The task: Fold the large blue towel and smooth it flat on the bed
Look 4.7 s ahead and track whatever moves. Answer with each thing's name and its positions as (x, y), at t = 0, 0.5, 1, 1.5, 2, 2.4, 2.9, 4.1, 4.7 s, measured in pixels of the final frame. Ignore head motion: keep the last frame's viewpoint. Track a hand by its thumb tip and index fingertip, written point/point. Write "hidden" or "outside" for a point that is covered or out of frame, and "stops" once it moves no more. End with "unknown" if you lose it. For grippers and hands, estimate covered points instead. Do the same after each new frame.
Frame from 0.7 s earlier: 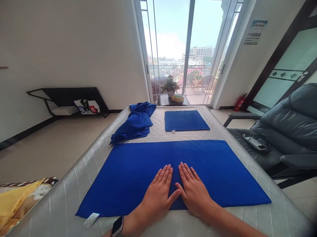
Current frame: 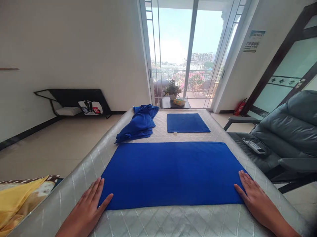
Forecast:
left hand: (107, 202)/(105, 181) (153, 181)/(149, 164) (183, 183)/(178, 164) (143, 180)/(138, 164) (112, 189)/(115, 172) (178, 168)/(173, 154) (180, 168)/(175, 155) (159, 158)/(155, 146) (177, 152)/(171, 144)
right hand: (236, 188)/(237, 173) (199, 180)/(199, 165) (174, 177)/(178, 164) (208, 175)/(212, 162) (234, 176)/(236, 166) (178, 165)/(180, 154) (175, 166)/(177, 155) (196, 156)/(197, 146) (178, 151)/(180, 143)

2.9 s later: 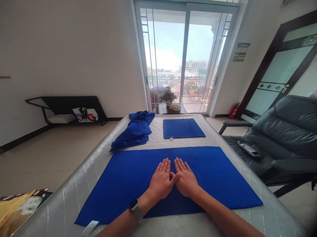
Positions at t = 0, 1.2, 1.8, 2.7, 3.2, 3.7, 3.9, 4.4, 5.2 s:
left hand: (177, 175)/(171, 161) (155, 166)/(151, 153) (173, 158)/(167, 150) (125, 157)/(121, 151) (124, 157)/(120, 150) (123, 158)/(119, 151) (124, 157)/(119, 151) (156, 159)/(157, 152) (155, 157)/(151, 149)
right hand: (171, 173)/(174, 161) (192, 161)/(193, 152) (174, 157)/(177, 149) (214, 152)/(217, 147) (214, 152)/(217, 147) (214, 152)/(217, 147) (214, 152)/(216, 147) (189, 154)/(189, 147) (190, 153)/(192, 147)

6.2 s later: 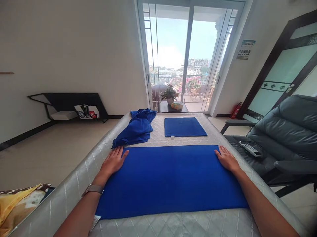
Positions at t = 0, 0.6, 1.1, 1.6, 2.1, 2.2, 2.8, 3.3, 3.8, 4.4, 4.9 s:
left hand: (127, 153)/(122, 147) (127, 153)/(122, 147) (127, 153)/(122, 147) (134, 152)/(129, 146) (178, 166)/(175, 154) (177, 167)/(174, 154) (124, 171)/(120, 160) (119, 169)/(113, 159) (171, 186)/(169, 165) (167, 184)/(163, 166) (110, 198)/(108, 178)
right hand: (216, 151)/(219, 146) (216, 151)/(219, 146) (216, 151)/(219, 146) (212, 151)/(214, 146) (173, 164)/(174, 154) (173, 164)/(176, 155) (222, 163)/(225, 156) (222, 163)/(226, 156) (178, 176)/(179, 161) (183, 178)/(185, 164) (229, 179)/(232, 168)

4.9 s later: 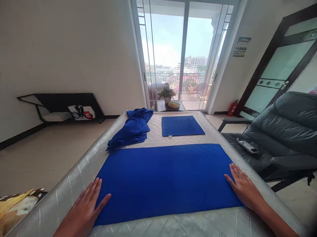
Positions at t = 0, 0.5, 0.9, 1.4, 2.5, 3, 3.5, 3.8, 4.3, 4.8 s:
left hand: (104, 202)/(103, 182) (116, 189)/(111, 171) (177, 217)/(176, 188) (146, 218)/(146, 190) (163, 196)/(162, 173) (177, 199)/(173, 174) (124, 200)/(120, 178) (102, 209)/(105, 187) (160, 188)/(158, 167) (174, 189)/(171, 169)
right hand: (226, 177)/(230, 165) (216, 177)/(220, 164) (171, 207)/(170, 183) (204, 196)/(204, 177) (197, 187)/(196, 171) (173, 185)/(175, 169) (223, 179)/(227, 166) (229, 181)/(232, 168) (181, 178)/(180, 162) (170, 179)/(171, 165)

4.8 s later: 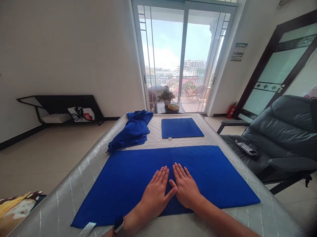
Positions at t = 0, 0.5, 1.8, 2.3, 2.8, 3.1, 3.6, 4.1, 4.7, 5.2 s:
left hand: (174, 191)/(171, 170) (124, 194)/(124, 176) (174, 172)/(170, 159) (127, 175)/(122, 162) (116, 178)/(113, 166) (115, 176)/(106, 166) (172, 158)/(169, 149) (158, 157)/(153, 149) (122, 157)/(115, 151) (123, 156)/(115, 151)
right hand: (170, 180)/(171, 167) (212, 177)/(214, 165) (170, 169)/(171, 158) (215, 166)/(218, 157) (220, 167)/(222, 158) (220, 167)/(222, 157) (170, 157)/(171, 149) (184, 154)/(186, 147) (211, 152)/(215, 147) (213, 152)/(216, 147)

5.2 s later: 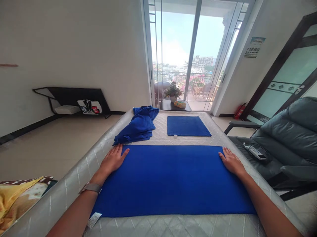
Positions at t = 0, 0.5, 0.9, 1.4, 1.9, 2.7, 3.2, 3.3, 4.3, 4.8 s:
left hand: (128, 151)/(121, 145) (128, 151)/(121, 145) (127, 151)/(121, 145) (121, 153)/(129, 144) (121, 151)/(130, 146) (160, 163)/(164, 156) (179, 156)/(176, 148) (178, 156)/(174, 147) (126, 151)/(121, 145) (144, 148)/(144, 144)

